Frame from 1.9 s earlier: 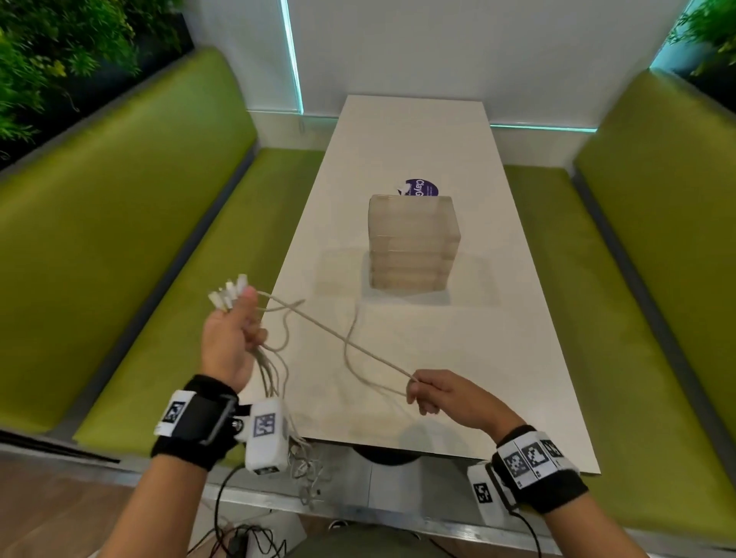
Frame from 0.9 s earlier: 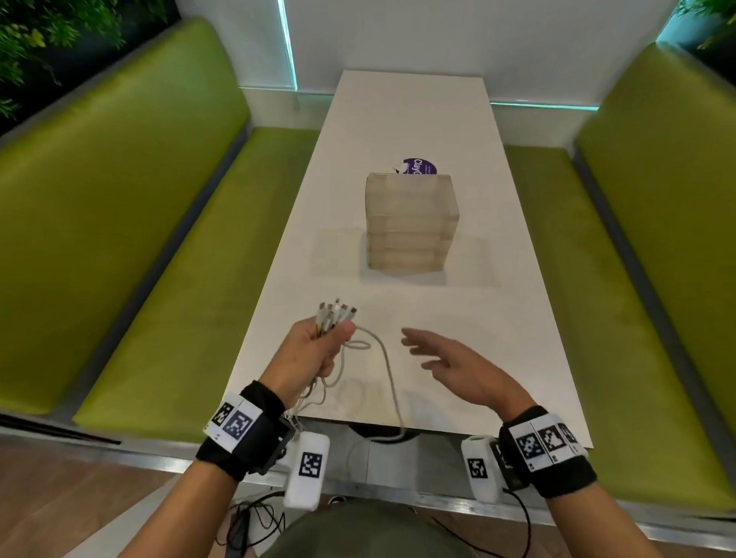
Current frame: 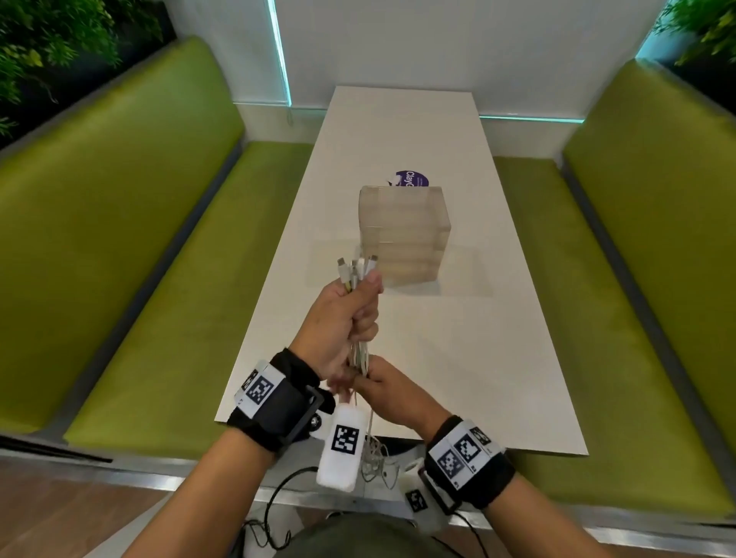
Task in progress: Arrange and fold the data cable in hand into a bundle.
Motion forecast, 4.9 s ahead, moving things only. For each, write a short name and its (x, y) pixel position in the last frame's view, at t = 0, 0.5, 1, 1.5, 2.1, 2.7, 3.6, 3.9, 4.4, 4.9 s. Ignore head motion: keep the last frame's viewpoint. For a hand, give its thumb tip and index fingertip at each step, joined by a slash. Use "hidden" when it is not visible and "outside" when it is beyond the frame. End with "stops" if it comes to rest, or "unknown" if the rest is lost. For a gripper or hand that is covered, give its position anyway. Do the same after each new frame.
bunch of white data cables: (359, 339) (388, 292) (416, 251) (362, 302) (369, 279) (375, 290) (407, 292) (428, 291) (415, 307) (399, 360)
left hand: (375, 273)/(372, 297) (365, 196)/(437, 214) (413, 245)/(426, 242) (403, 262)/(389, 293) (371, 237)/(387, 247) (367, 238)/(386, 251) (409, 262)/(408, 248) (415, 320)/(407, 325) (390, 313)/(383, 351) (389, 305)/(419, 365)
right hand: (340, 371)/(330, 381) (389, 237)/(385, 244) (416, 170)/(406, 190) (408, 292)/(389, 232) (394, 250)/(398, 269) (360, 305)/(360, 316) (398, 276)/(393, 312) (421, 259)/(416, 295) (424, 289)/(414, 303) (418, 347)/(415, 348)

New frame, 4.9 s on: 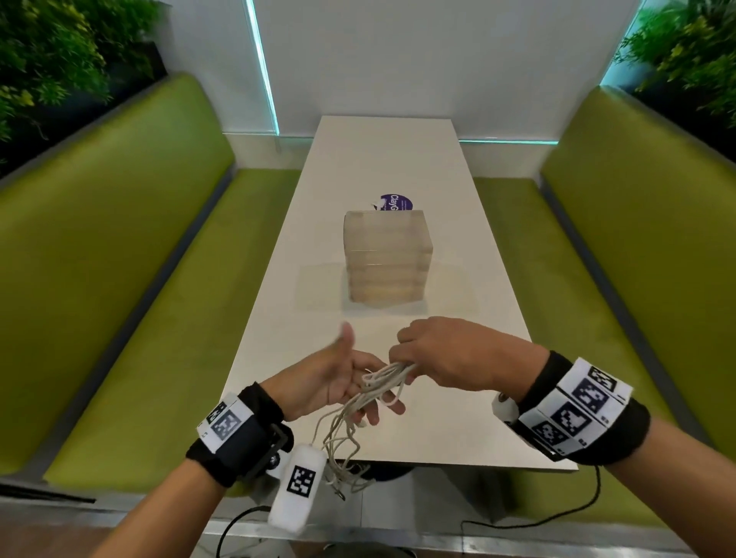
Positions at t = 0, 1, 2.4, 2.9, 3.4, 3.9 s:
bunch of white data cables: (382, 382) (387, 382) (362, 331) (355, 338) (361, 351) (399, 318)
left hand: (369, 329)/(402, 387) (401, 402)/(390, 409) (332, 286)/(369, 288) (372, 305)/(368, 309) (384, 310)/(374, 318) (393, 403)/(397, 355)
right hand: (401, 368)/(398, 369) (387, 400)/(398, 405) (346, 347)/(344, 356) (334, 362)/(331, 380) (338, 374)/(354, 393) (374, 315)/(374, 350)

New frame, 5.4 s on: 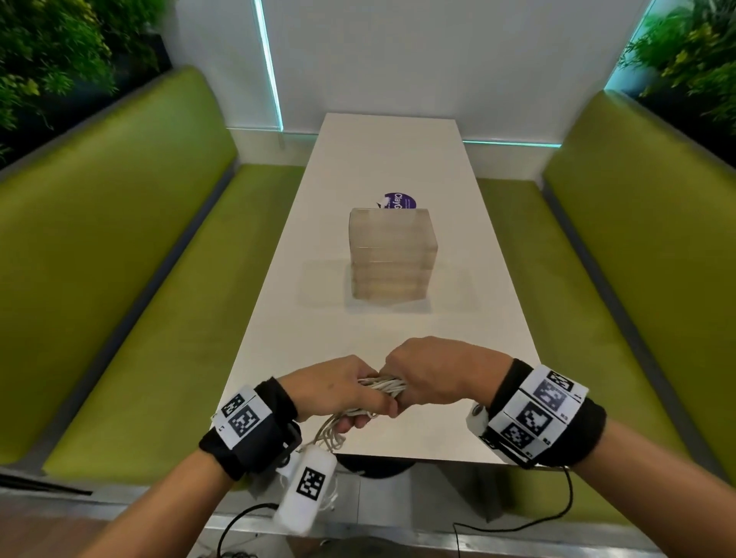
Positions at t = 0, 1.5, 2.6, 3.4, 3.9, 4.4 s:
bunch of white data cables: (379, 388) (406, 292) (359, 341) (398, 300) (408, 319) (386, 350)
left hand: (396, 409)/(385, 415) (349, 314)/(366, 332) (377, 323)/(368, 310) (386, 366)/(383, 383) (381, 393)/(373, 421) (383, 377)/(375, 403)
right hand: (384, 407)/(391, 395) (392, 308)/(409, 322) (340, 371)/(350, 382) (374, 304)/(382, 321) (382, 331)/(392, 349) (388, 382)/(395, 375)

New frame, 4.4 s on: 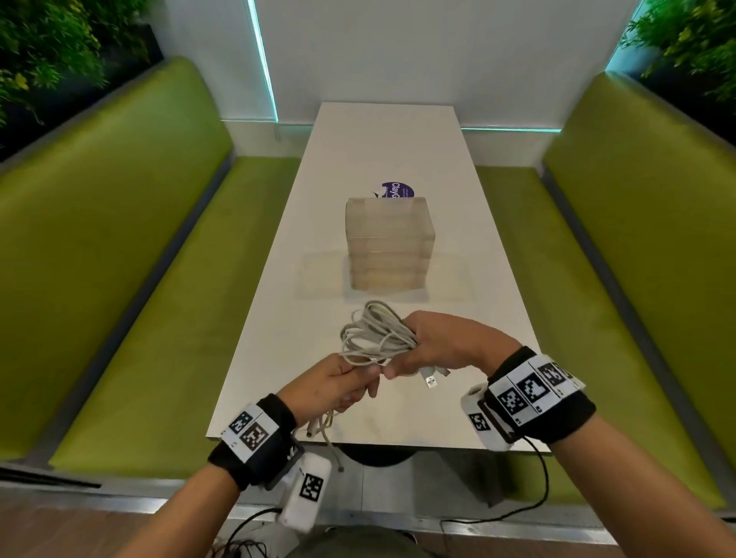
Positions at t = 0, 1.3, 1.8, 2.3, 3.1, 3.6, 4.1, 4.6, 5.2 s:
bunch of white data cables: (382, 339) (382, 365) (408, 288) (364, 302) (352, 312) (390, 294) (374, 323) (395, 310) (351, 329)
left hand: (379, 366)/(373, 392) (396, 389)/(399, 382) (362, 335)/(375, 350) (335, 286)/(364, 279) (372, 298)/(349, 277) (381, 356)/(387, 355) (361, 357)/(363, 318) (362, 313)/(317, 269) (372, 313)/(367, 290)
right hand: (384, 371)/(392, 364) (392, 388)/(398, 383) (413, 309)/(423, 311) (342, 325)/(350, 303) (344, 347)/(333, 330) (361, 307)/(368, 312) (369, 361)/(367, 356) (369, 343)/(371, 336) (332, 356)/(330, 363)

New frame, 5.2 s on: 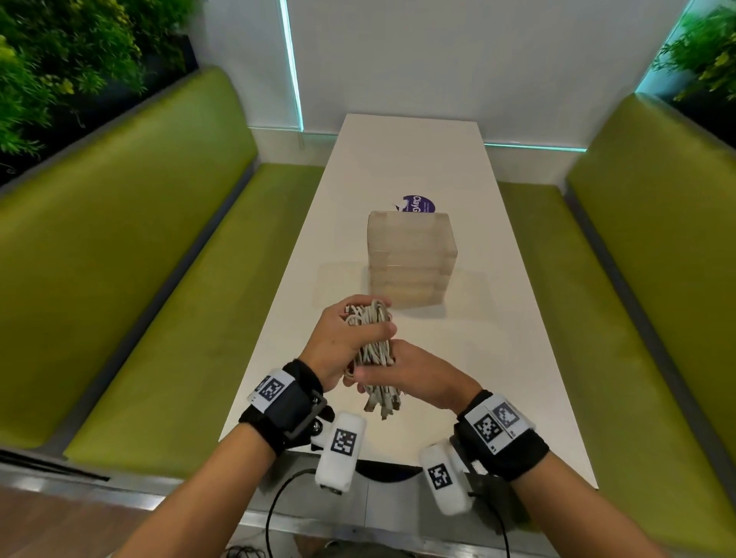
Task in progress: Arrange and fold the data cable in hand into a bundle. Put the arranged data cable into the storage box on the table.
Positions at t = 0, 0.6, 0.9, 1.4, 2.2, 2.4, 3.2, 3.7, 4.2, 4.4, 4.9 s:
bunch of white data cables: (373, 345) (330, 318) (316, 312) (327, 336) (329, 346) (331, 346) (321, 349) (367, 368) (387, 393) (378, 392) (378, 389)
translucent plastic storage box with drawers: (411, 257) (411, 257) (408, 249) (389, 308) (390, 315) (391, 316) (387, 320) stops
left hand: (394, 330)/(390, 307) (351, 297)/(339, 281) (337, 289)/(325, 278) (352, 318)/(343, 306) (357, 323)/(341, 313) (358, 322)/(343, 313) (349, 327)/(336, 316) (354, 327)/(374, 308) (379, 313)/(375, 284) (384, 348)/(389, 312) (383, 341)/(388, 309)
right hand: (352, 371)/(349, 378) (365, 292)/(374, 268) (367, 267)/(382, 249) (421, 335)/(408, 306) (389, 400)/(381, 373) (390, 441)/(382, 429) (369, 388)/(374, 363) (339, 394)/(338, 361) (395, 407)/(397, 393) (390, 410)/(390, 398) (367, 404)/(400, 377)

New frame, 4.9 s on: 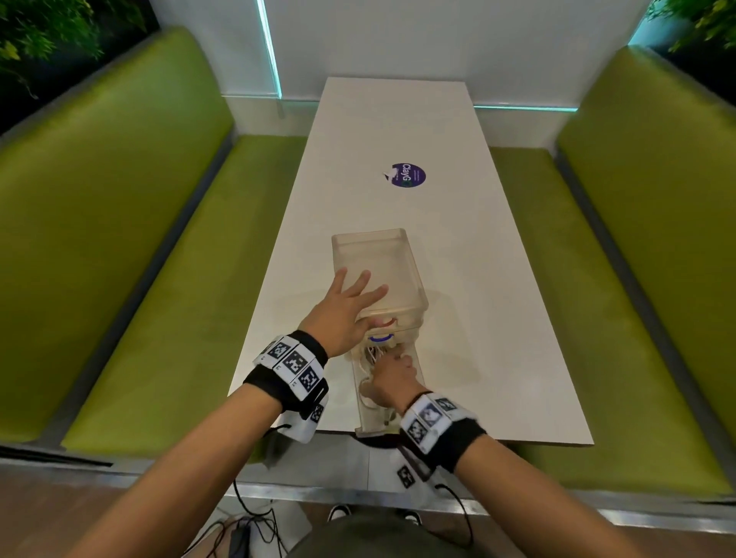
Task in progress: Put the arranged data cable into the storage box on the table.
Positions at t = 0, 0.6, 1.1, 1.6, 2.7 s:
right hand: (367, 378)/(398, 349) (378, 436)/(371, 368) (379, 424)/(367, 357) (372, 422)/(357, 367) (392, 404)/(380, 386)

